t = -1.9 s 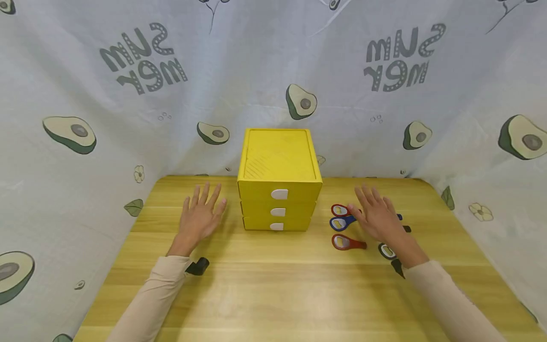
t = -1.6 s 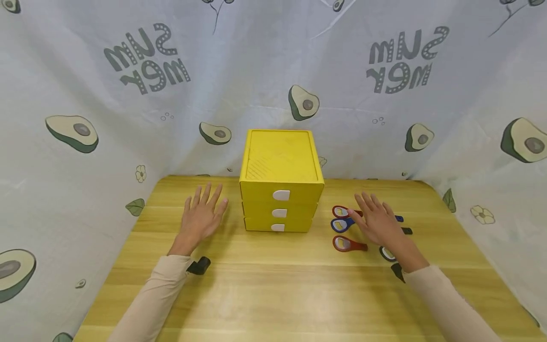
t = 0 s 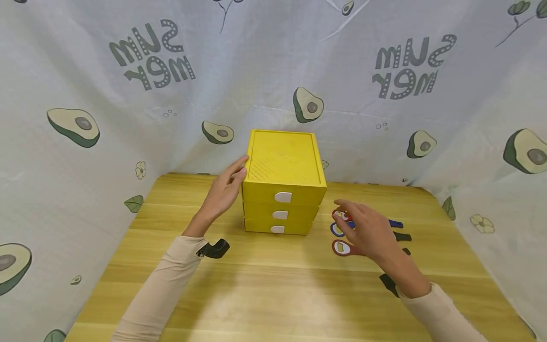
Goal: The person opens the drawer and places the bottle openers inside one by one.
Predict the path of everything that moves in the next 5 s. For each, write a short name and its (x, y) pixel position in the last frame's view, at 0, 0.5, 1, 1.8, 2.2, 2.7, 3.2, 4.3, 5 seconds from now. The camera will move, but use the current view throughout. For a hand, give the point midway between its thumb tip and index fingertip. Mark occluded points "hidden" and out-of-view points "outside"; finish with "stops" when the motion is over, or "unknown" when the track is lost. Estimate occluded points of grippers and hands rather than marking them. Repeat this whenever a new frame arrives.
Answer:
yellow top drawer with white handle: (284, 195) (284, 195) (284, 195) (283, 195) (283, 200) (284, 206) (283, 210) (283, 221) (284, 221)
right hand: (345, 212) (321, 209) (303, 202) (298, 199) (299, 206) (299, 219) (299, 229) (298, 254) (332, 264)

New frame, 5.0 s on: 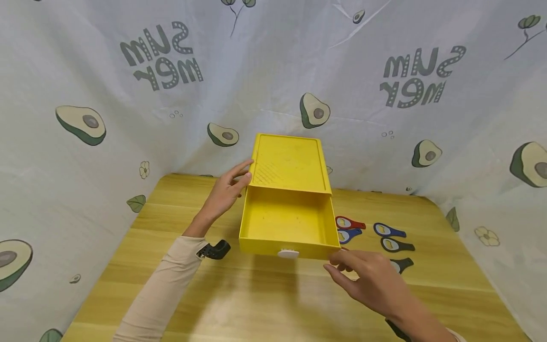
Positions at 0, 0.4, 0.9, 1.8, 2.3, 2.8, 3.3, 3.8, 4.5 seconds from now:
red bottle opener: (350, 257) (350, 257) (350, 257) (348, 257) (347, 257) (347, 256) (346, 257) (350, 242) (354, 225)
right hand: (338, 272) (349, 274) (364, 262) (357, 261) (356, 261) (352, 260) (352, 262) (361, 250) (367, 234)

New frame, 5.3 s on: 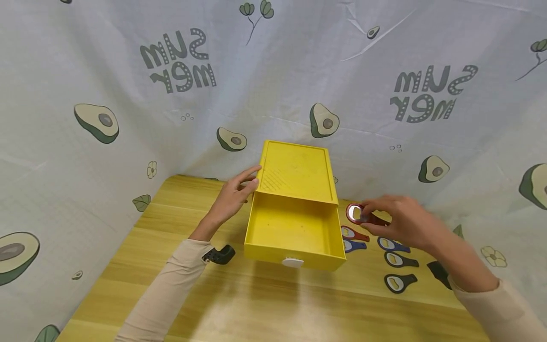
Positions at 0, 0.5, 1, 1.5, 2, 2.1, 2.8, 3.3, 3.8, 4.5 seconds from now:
red bottle opener: (362, 216) (335, 208) (308, 207) (281, 219) (271, 223) stops
right hand: (373, 228) (346, 219) (318, 218) (294, 227) (284, 225) (286, 224) (325, 219) (355, 218) (384, 242) (396, 263)

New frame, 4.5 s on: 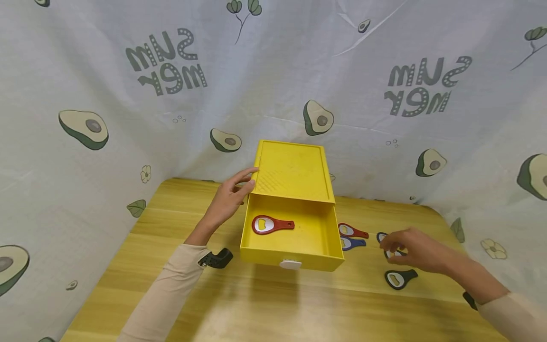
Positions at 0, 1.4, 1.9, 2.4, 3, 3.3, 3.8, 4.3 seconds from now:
black bottle opener: (399, 278) (399, 277) (398, 278) (395, 276) (392, 262) (391, 255) (387, 243) (375, 227)
right hand: (395, 260) (406, 288) (406, 287) (401, 285) (400, 271) (399, 264) (394, 250) (383, 236)

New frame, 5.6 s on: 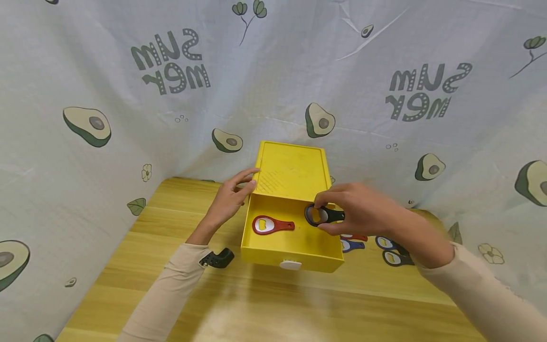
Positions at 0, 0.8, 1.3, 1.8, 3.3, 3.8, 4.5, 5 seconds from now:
yellow top drawer with white handle: (291, 236) (291, 236) (291, 236) (291, 236) (291, 236) (291, 236) (289, 229) (290, 220)
black bottle opener: (323, 216) (303, 231) (302, 236) stops
right hand: (329, 225) (312, 239) (310, 244) (315, 232) (312, 274) (307, 272) (302, 257) (304, 238)

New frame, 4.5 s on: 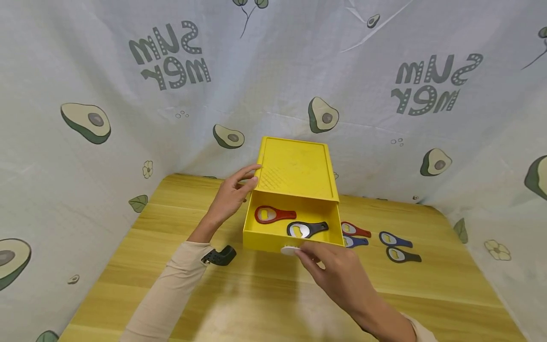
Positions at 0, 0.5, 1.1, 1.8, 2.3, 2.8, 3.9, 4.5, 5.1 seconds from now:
yellow top drawer with white handle: (292, 227) (293, 218) (293, 208) stops
yellow middle drawer with white handle: hidden hidden (288, 225) (288, 225) (288, 225) (288, 225) (288, 230) (288, 234) (288, 239)
right hand: (306, 256) (308, 236) (308, 215) (308, 212) (307, 226) (302, 229) (302, 238) (304, 250) (303, 261)

